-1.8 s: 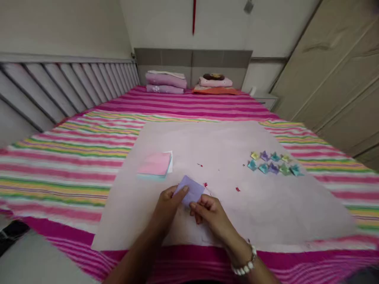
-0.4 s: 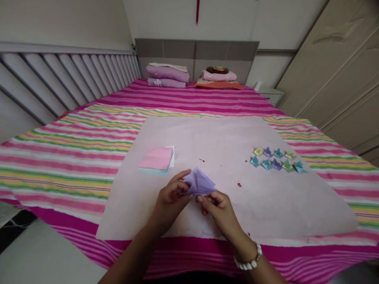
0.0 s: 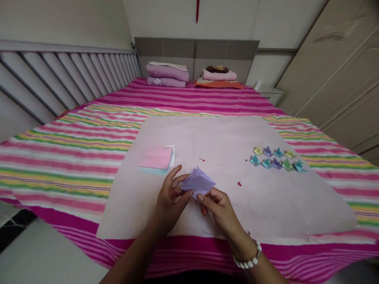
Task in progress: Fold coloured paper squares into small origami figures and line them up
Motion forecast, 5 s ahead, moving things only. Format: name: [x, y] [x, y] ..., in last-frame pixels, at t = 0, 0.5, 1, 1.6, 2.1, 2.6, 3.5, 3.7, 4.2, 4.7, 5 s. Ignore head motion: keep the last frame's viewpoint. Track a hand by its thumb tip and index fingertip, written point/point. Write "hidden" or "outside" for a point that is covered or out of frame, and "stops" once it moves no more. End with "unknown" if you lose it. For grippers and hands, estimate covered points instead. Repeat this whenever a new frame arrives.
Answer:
purple origami paper: [197, 183] [198, 185] [200, 188] [200, 189] [198, 186] [199, 190] [197, 191] [196, 193] [194, 197] [196, 194] [194, 190]
left hand: [191, 192]/[181, 170] [190, 193]/[192, 188] [192, 193]/[198, 189] [193, 197]/[203, 194] [195, 195]/[185, 187] [197, 197]/[199, 193] [193, 192]/[196, 189] [193, 192]/[195, 193] [193, 194]/[192, 197] [194, 193]/[195, 188] [193, 188]/[193, 186]
right hand: [198, 194]/[200, 203] [197, 195]/[199, 202] [200, 191]/[200, 195] [203, 190]/[201, 197] [198, 192]/[199, 193] [204, 187]/[206, 183] [199, 193]/[197, 191] [199, 193]/[198, 195] [194, 198]/[197, 197] [196, 193]/[200, 196] [202, 188]/[203, 190]

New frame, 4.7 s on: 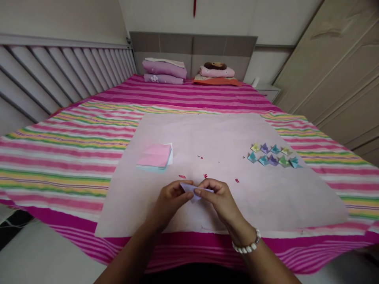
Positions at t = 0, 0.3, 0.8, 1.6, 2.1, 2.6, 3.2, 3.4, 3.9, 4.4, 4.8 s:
purple origami paper: [195, 191] [193, 187] [195, 193] [197, 193] [193, 182] [195, 187] [195, 185] [195, 184] [195, 184] [195, 180] [196, 180]
left hand: [192, 190]/[193, 186] [191, 185]/[191, 183] [191, 188]/[191, 186] [192, 188]/[191, 187] [196, 185]/[194, 181] [192, 189]/[195, 181] [196, 192]/[195, 182] [191, 183]/[192, 184] [195, 178]/[196, 185] [192, 184]/[187, 173] [191, 184]/[187, 173]
right hand: [195, 190]/[199, 193] [200, 185]/[201, 187] [204, 180]/[201, 191] [195, 194]/[197, 191] [197, 187]/[192, 185] [203, 185]/[196, 182] [201, 180]/[200, 180] [200, 183]/[196, 179] [191, 191]/[196, 197] [195, 186]/[198, 194] [194, 187]/[198, 195]

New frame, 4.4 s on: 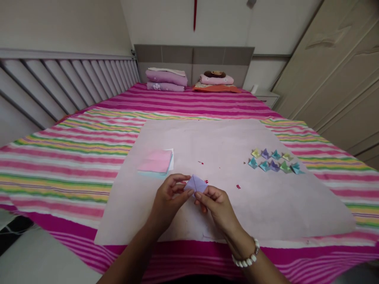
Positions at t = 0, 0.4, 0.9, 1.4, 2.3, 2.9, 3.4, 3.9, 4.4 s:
left hand: [193, 190]/[188, 179] [192, 190]/[188, 179] [196, 191]/[195, 192] [195, 195]/[197, 191] [199, 197]/[198, 188] [195, 197]/[194, 189] [193, 195]/[195, 187] [195, 195]/[193, 186] [195, 195]/[193, 190]
right hand: [195, 192]/[198, 201] [195, 193]/[199, 201] [192, 197]/[197, 204] [201, 195]/[200, 190] [200, 193]/[203, 181] [199, 199]/[200, 192] [201, 194]/[199, 191] stops

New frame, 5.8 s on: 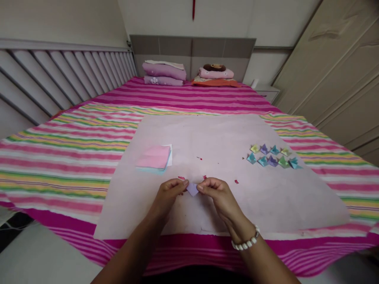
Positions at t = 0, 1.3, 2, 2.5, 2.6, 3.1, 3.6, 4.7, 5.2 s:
left hand: [189, 180]/[188, 190] [190, 183]/[193, 180] [192, 190]/[191, 181] [191, 187]/[190, 176] [192, 187]/[192, 178] [194, 187]/[194, 178] [193, 186]/[194, 178] [186, 188]/[194, 181] [192, 188]/[194, 181]
right hand: [198, 186]/[200, 189] [200, 181]/[198, 184] [198, 193]/[200, 180] [204, 188]/[200, 189] [204, 190]/[198, 189] [204, 192]/[196, 189] [204, 192]/[196, 190] [191, 191]/[192, 182] [199, 187]/[192, 183]

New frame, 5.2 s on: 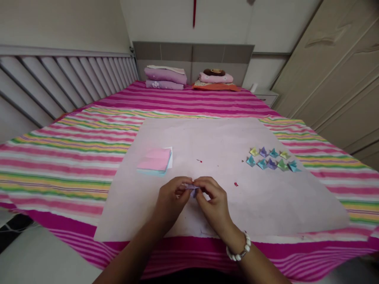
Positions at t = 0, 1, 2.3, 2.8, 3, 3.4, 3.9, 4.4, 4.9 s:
left hand: [192, 190]/[194, 183] [194, 182]/[194, 187] [193, 188]/[186, 185] [195, 191]/[194, 186] [193, 191]/[193, 185] [191, 189]/[193, 187] [195, 188]/[192, 188] [196, 191]/[187, 182] [194, 186]/[194, 187]
right hand: [199, 189]/[191, 185] [190, 192]/[191, 190] [194, 190]/[196, 181] [194, 190]/[196, 187] [194, 190]/[196, 187] [197, 189]/[198, 187] [196, 189]/[196, 189] [194, 186]/[196, 187] [201, 181]/[196, 185]

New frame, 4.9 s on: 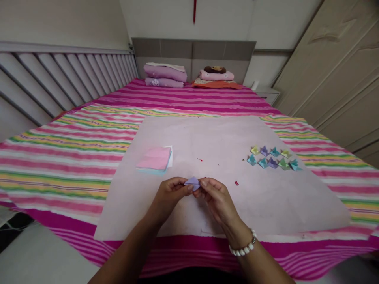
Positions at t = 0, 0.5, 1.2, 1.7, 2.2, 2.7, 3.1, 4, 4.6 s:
left hand: [194, 186]/[194, 186] [195, 186]/[195, 187] [193, 187]/[190, 185] [193, 187]/[195, 180] [192, 186]/[195, 183] [192, 188]/[196, 185] [192, 189]/[196, 189] [193, 188]/[190, 195] [191, 185]/[189, 194]
right hand: [201, 180]/[196, 184] [197, 184]/[197, 186] [197, 183]/[201, 182] [196, 187]/[199, 182] [197, 187]/[196, 179] [195, 187]/[196, 178] [194, 189]/[194, 186] [196, 187]/[198, 190] [196, 186]/[197, 188]

